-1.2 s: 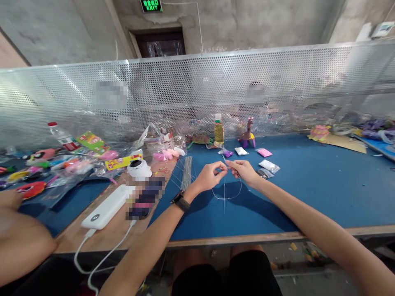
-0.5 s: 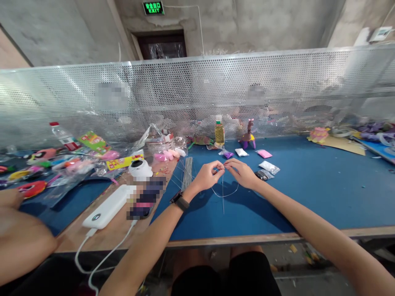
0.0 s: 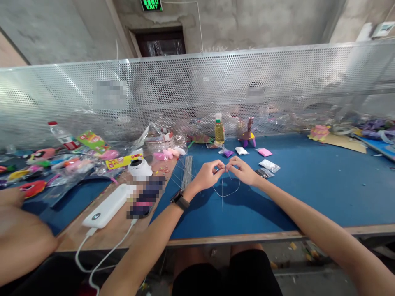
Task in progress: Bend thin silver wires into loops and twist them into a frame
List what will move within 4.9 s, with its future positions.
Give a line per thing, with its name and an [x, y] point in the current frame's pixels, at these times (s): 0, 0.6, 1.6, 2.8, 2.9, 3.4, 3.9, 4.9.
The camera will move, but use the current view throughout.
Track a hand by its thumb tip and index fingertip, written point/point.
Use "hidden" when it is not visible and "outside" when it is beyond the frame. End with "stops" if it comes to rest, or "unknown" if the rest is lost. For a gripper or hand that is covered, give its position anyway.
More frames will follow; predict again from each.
right hand: [227, 166]/[227, 173] [226, 170]/[223, 163] [226, 163]/[233, 171] [227, 167]/[224, 170] [227, 167]/[225, 172] [228, 167]/[226, 172] [228, 171]/[227, 173] [228, 166]/[225, 166]

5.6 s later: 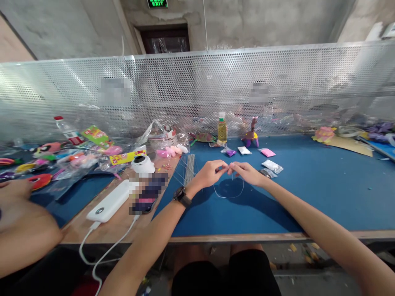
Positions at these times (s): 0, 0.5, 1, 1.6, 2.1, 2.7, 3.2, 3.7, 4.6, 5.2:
right hand: [230, 165]/[230, 175] [231, 169]/[228, 169] [230, 163]/[231, 172] [232, 163]/[230, 164] [232, 166]/[227, 169] [232, 168]/[230, 172] [229, 174]/[231, 175] [229, 165]/[231, 172] [232, 167]/[226, 166] [231, 171]/[231, 177]

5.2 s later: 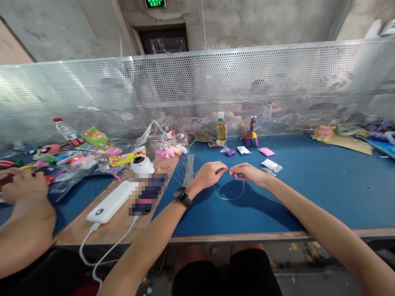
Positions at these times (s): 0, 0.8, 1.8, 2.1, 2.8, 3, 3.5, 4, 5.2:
right hand: [230, 170]/[230, 176] [229, 168]/[232, 173] [232, 171]/[230, 173] [232, 172]/[230, 175] [231, 174]/[230, 171] [229, 172]/[232, 174] [228, 165]/[235, 173] [231, 168]/[226, 169] [229, 174]/[227, 175]

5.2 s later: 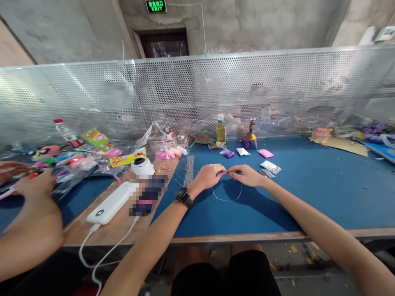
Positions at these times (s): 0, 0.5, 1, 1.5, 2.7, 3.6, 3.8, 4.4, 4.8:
thin silver wire loop: [226, 186] [228, 188] [226, 187] [230, 187] [227, 185] [225, 183] [227, 181] [228, 178] [232, 178]
left hand: [225, 173]/[226, 175] [226, 175]/[228, 177] [227, 173]/[229, 175] [230, 173]/[231, 175] [225, 172]/[226, 175] [222, 170]/[225, 171] stops
right hand: [229, 175]/[226, 177] [231, 180]/[229, 179] [229, 171]/[233, 178] [231, 172]/[235, 176] [231, 173]/[229, 177] [231, 173]/[230, 174] [235, 170]/[234, 171] [235, 165]/[235, 168] [234, 164]/[235, 168]

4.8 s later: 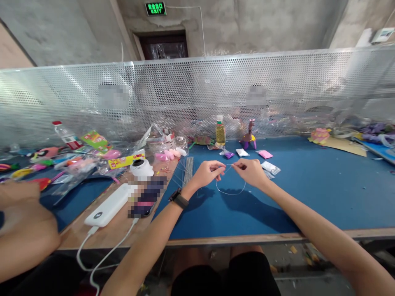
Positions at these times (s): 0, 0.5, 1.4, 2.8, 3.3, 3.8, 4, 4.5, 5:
thin silver wire loop: [231, 179] [232, 176] [227, 179] [229, 183] [229, 179] [229, 179] [230, 179] [227, 174] [220, 158]
left hand: [226, 169]/[226, 169] [232, 170]/[229, 172] [230, 171]/[230, 175] [230, 169]/[228, 171] [231, 166]/[229, 169] [229, 165]/[227, 170] [228, 167]/[228, 171] [225, 162]/[223, 165] [211, 150]/[209, 155]
right hand: [233, 165]/[234, 169] [234, 161]/[236, 167] [231, 163]/[231, 166] [231, 166]/[228, 168] [231, 163]/[228, 165] [230, 164]/[225, 165] [231, 165]/[226, 166] [229, 167]/[227, 156] [230, 165]/[229, 174]

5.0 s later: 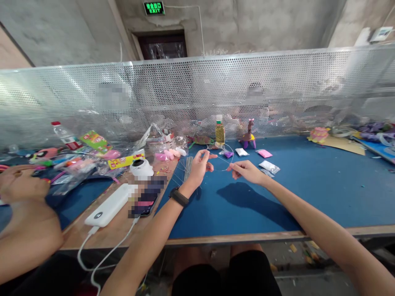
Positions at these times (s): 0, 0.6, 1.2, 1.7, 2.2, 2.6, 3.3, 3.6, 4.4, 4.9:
thin silver wire loop: [220, 158] [219, 157] [221, 156] [223, 157] [224, 156] [226, 157] [229, 188] [230, 187] [229, 181] [227, 181]
left hand: [211, 150]/[209, 154] [210, 151]/[209, 156] [211, 153]/[211, 158] [213, 154]/[215, 159] [213, 153]/[215, 158] [212, 154]/[213, 162] [233, 176]/[234, 180] [234, 178]/[233, 180] [232, 170]/[231, 174] [228, 165]/[229, 172]
right hand: [230, 164]/[228, 173] [231, 164]/[230, 169] [237, 154]/[238, 164] [235, 156]/[234, 161] [235, 157]/[232, 161] [240, 153]/[238, 158] [229, 172]/[233, 180] [230, 167]/[231, 175] [231, 165]/[227, 166] [230, 165]/[227, 164]

